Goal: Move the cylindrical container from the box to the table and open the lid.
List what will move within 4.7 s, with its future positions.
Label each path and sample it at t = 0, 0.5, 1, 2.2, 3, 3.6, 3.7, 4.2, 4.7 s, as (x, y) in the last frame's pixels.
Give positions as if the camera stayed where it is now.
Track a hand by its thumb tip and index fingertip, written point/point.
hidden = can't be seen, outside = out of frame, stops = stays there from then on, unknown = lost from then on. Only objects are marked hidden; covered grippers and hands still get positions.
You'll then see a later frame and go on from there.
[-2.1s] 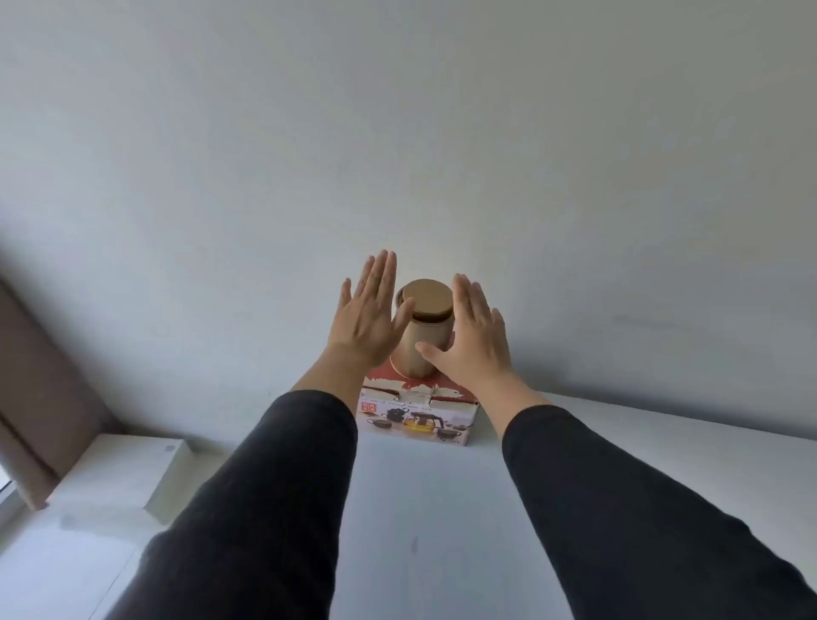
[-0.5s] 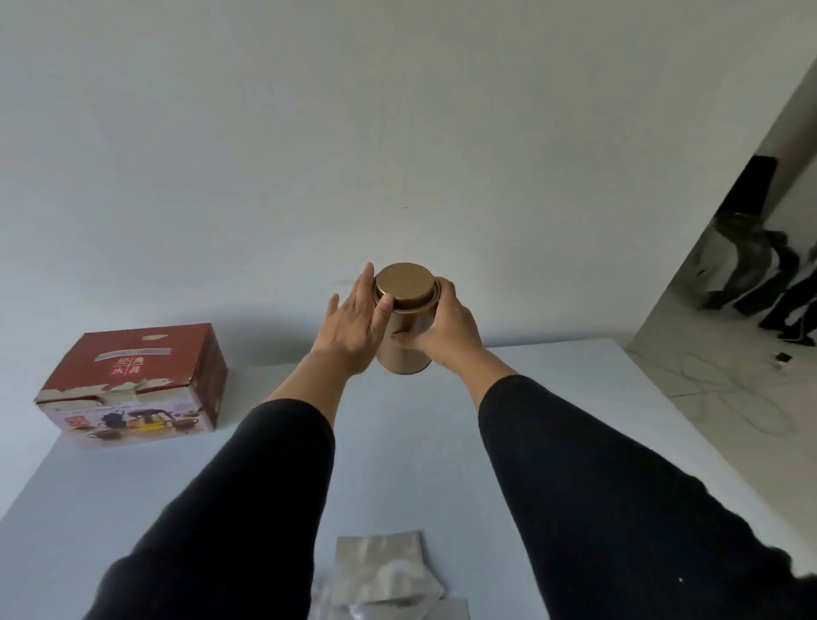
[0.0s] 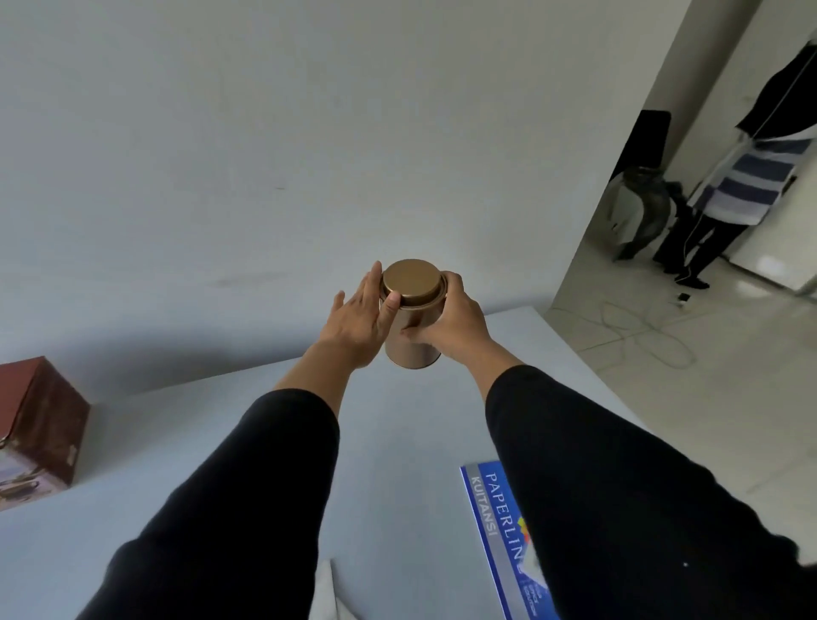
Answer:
gold cylindrical canister: (414, 329) (440, 337) (433, 345) (431, 349) (427, 343) stops
round gold lid: (412, 280) (437, 306) (431, 317) (428, 314) (463, 353) (453, 420) (451, 420) (449, 413) (451, 413)
left hand: (393, 294)/(372, 264) (430, 316)/(408, 296) (427, 327)/(404, 307) (449, 346)/(412, 324) (423, 402)/(397, 374) (427, 438)/(402, 402) (427, 438)/(403, 401) (410, 428)/(388, 402) (228, 449)/(203, 419)
right hand: (399, 332)/(433, 277) (435, 339)/(451, 302) (432, 349)/(443, 312) (426, 324)/(432, 306) (454, 361)/(467, 345) (444, 432)/(457, 397) (442, 431)/(456, 394) (437, 417)/(445, 377) (307, 415)/(328, 375)

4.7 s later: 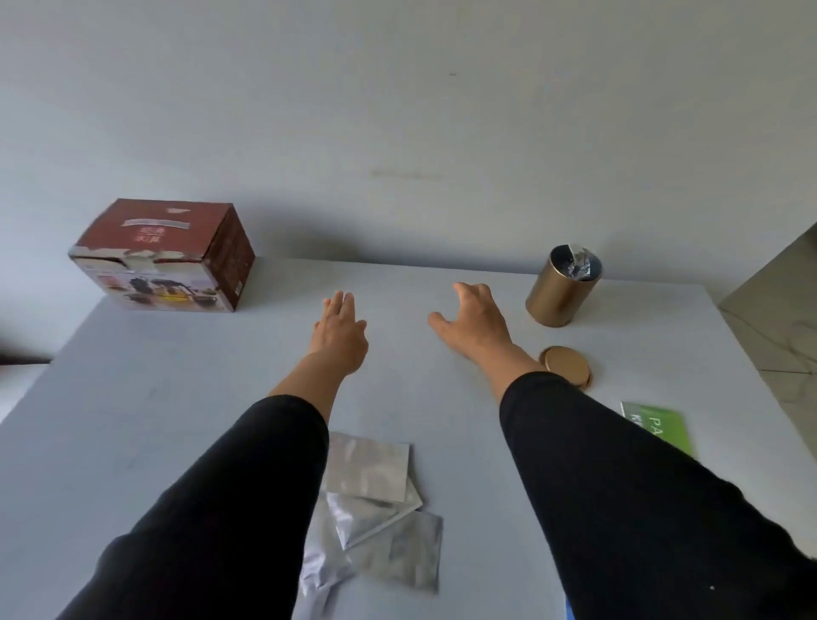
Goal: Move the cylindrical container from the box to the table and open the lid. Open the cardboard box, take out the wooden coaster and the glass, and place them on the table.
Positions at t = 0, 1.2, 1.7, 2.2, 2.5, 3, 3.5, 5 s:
red cardboard box: (166, 254) (262, 275) (275, 277) (249, 315) (239, 336) (232, 338) (227, 339) (197, 358)
left hand: (357, 319)/(343, 288) (90, 230)/(91, 242) (104, 232)/(112, 240) (51, 293)/(62, 297) (25, 333)/(36, 331) (24, 345)/(21, 333) (23, 349)/(30, 336) (94, 274)/(112, 275)
right hand: (431, 312)/(457, 284) (181, 241)/(211, 254) (187, 243)/(207, 249) (148, 304)/(175, 307) (134, 347)/(160, 346) (98, 390)/(115, 385) (64, 399)/(82, 392) (154, 283)/(180, 288)

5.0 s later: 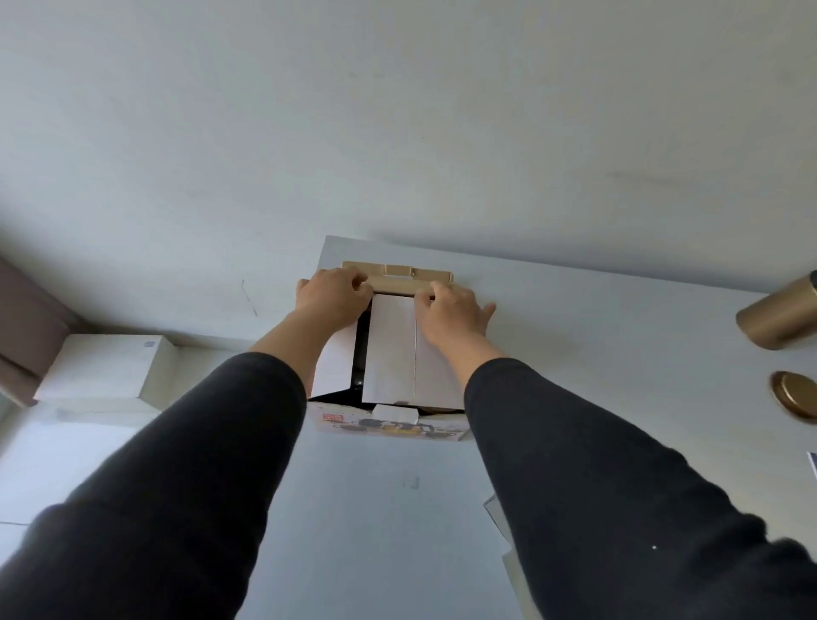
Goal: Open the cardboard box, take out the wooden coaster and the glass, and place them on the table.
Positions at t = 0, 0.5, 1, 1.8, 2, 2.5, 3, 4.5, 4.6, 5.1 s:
striped wooden coaster: hidden hidden (378, 321) (378, 321) (378, 321) hidden hidden (396, 320) stops
left hand: (362, 279)/(361, 277) (304, 298)/(319, 262) (323, 369)/(319, 357) (341, 385)/(326, 330) (323, 354)/(317, 322) (401, 314)/(388, 309) (401, 309)/(394, 301) (387, 312)/(389, 302) (388, 311)/(388, 301) (375, 298)/(377, 302)
right hand: (428, 293)/(432, 296) (347, 348)/(369, 301) (404, 339)/(396, 316) (478, 388)/(502, 370) (422, 373)/(454, 321) (408, 397)/(435, 325) (408, 398)/(434, 325) (409, 404)/(431, 330) stops

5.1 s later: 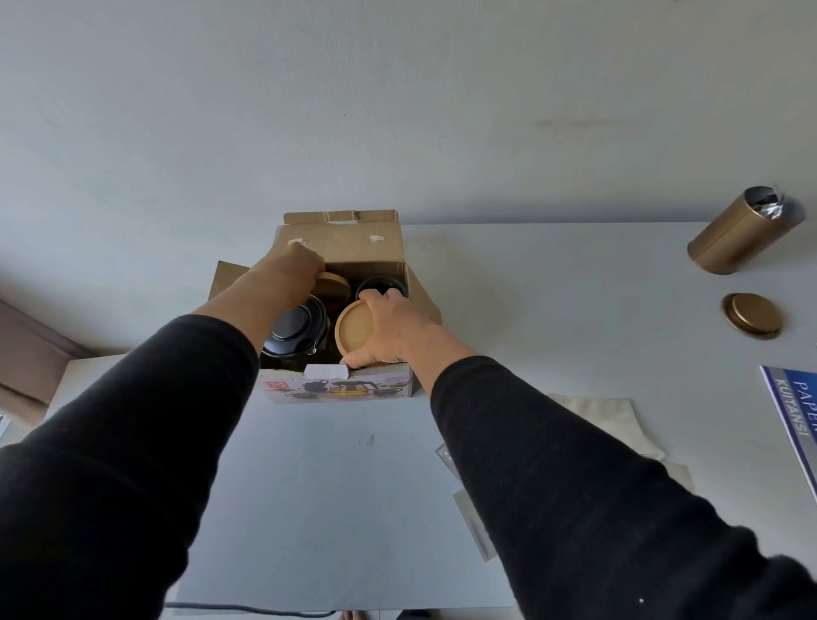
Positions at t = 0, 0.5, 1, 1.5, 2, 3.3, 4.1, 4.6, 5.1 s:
striped wooden coaster: (327, 286) (318, 277) (312, 262) (326, 207) (511, 214) (547, 248) (552, 262) (554, 296) (549, 298)
round wooden coaster: hidden (318, 273) (311, 266) (324, 215) (512, 220) (551, 248) (540, 251) stops
light wooden coaster: (364, 330) (365, 330) (371, 331) (412, 290) (597, 263) (601, 249) (628, 262) (624, 297) (626, 301)
light wooden coaster: hidden hidden (372, 336) (411, 297) (591, 269) (595, 254) (603, 253) stops
left hand: (305, 270)/(312, 275) (294, 265)/(308, 252) (288, 249)/(292, 234) (292, 186)/(299, 168) (486, 203)/(483, 193) (564, 264)/(539, 222) (577, 280)/(535, 229) (582, 312)/(538, 263) (569, 289)/(525, 244)
right hand: (342, 363)/(362, 294) (344, 365)/(360, 298) (365, 318)/(372, 300) (412, 272)/(424, 253) (612, 252)/(620, 239) (579, 264)/(591, 224) (601, 279)/(623, 232) (594, 309)/(618, 266) (595, 271)/(617, 237)

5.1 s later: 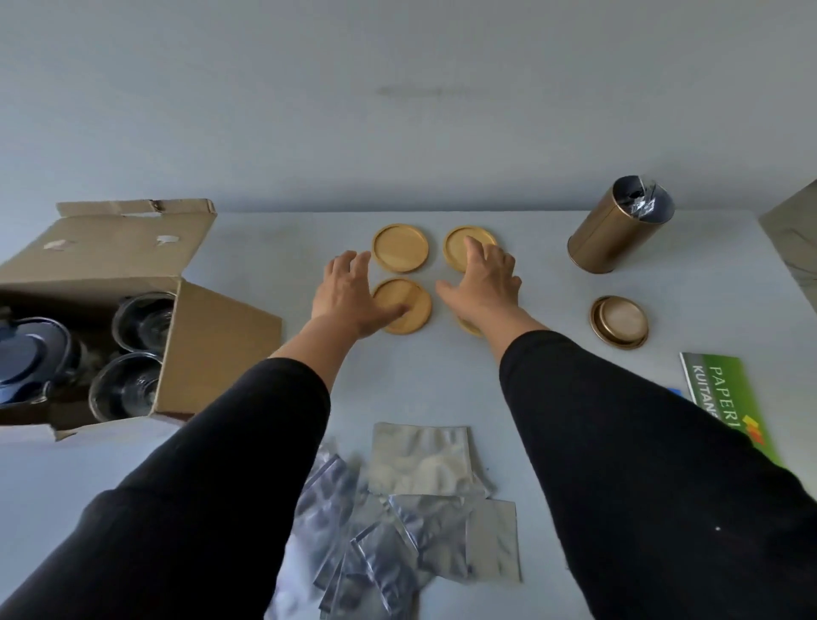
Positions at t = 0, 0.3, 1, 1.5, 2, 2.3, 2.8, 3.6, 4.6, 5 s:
glass cup with black handle: (146, 322) (146, 322) (146, 322) (158, 319) (134, 315) (110, 282) (258, 228) (474, 233) stops
glass cup with black handle: (126, 387) (126, 387) (126, 387) (129, 388) (135, 385) (109, 376) (166, 293) (403, 237) stops
left hand: (405, 302)/(362, 246) (283, 277)/(248, 230) (92, 389)/(60, 421) (103, 386)/(70, 422) (96, 385)/(78, 399) (64, 372)/(51, 385) (129, 286)/(100, 299) (375, 240)/(371, 250) (377, 234)/(375, 247) (381, 226)/(367, 253)
right hand: (437, 281)/(468, 238) (331, 278)/(363, 230) (167, 345)/(163, 334) (187, 333)/(196, 304) (153, 315)/(146, 302) (140, 286)/(136, 294) (288, 252)/(285, 252) (500, 246)/(488, 244) (489, 254)/(485, 250) (485, 254)/(484, 235)

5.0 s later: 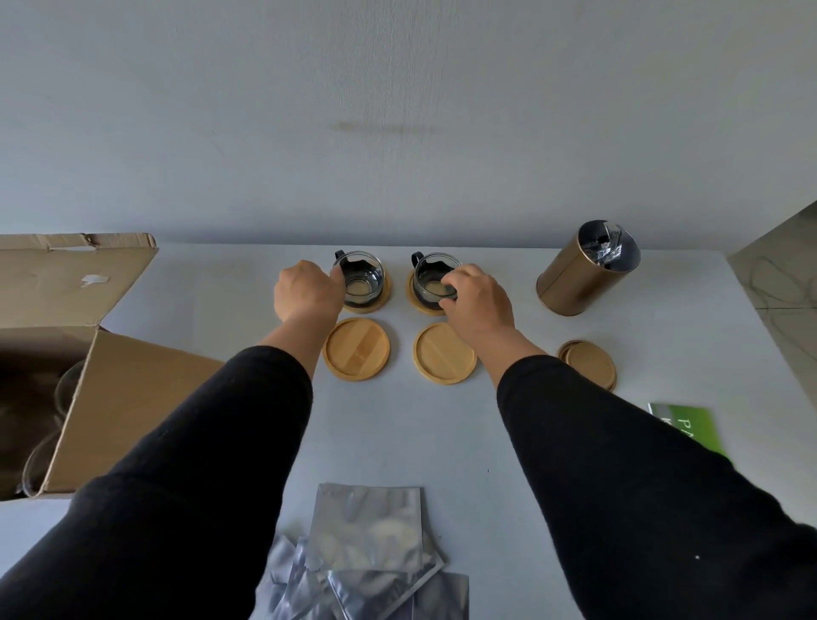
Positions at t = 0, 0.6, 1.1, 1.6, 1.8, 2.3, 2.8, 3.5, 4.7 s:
glass cup with black handle: (360, 277) (351, 282) (344, 285) (344, 285) (344, 285) (344, 285) (344, 285) (344, 285) hidden
glass cup with black handle: (70, 390) (70, 390) (70, 390) (70, 390) (68, 395) (50, 398) outside (164, 323) (228, 321)
glass cup with black handle: (40, 467) (40, 467) (40, 467) (40, 467) (40, 467) (40, 467) (40, 467) (61, 451) (55, 390)
left hand: (334, 265)/(319, 294) (60, 295)/(70, 329) outside outside outside outside outside (48, 413)/(59, 409) (71, 306)/(93, 321)
right hand: (445, 296)/(445, 275) (255, 310)/(262, 293) (26, 400)/(42, 391) (82, 396)/(92, 384) (83, 408)/(92, 391) (54, 397)/(65, 395) (1, 365)/(11, 366) (201, 342)/(192, 337) (255, 346)/(250, 333)

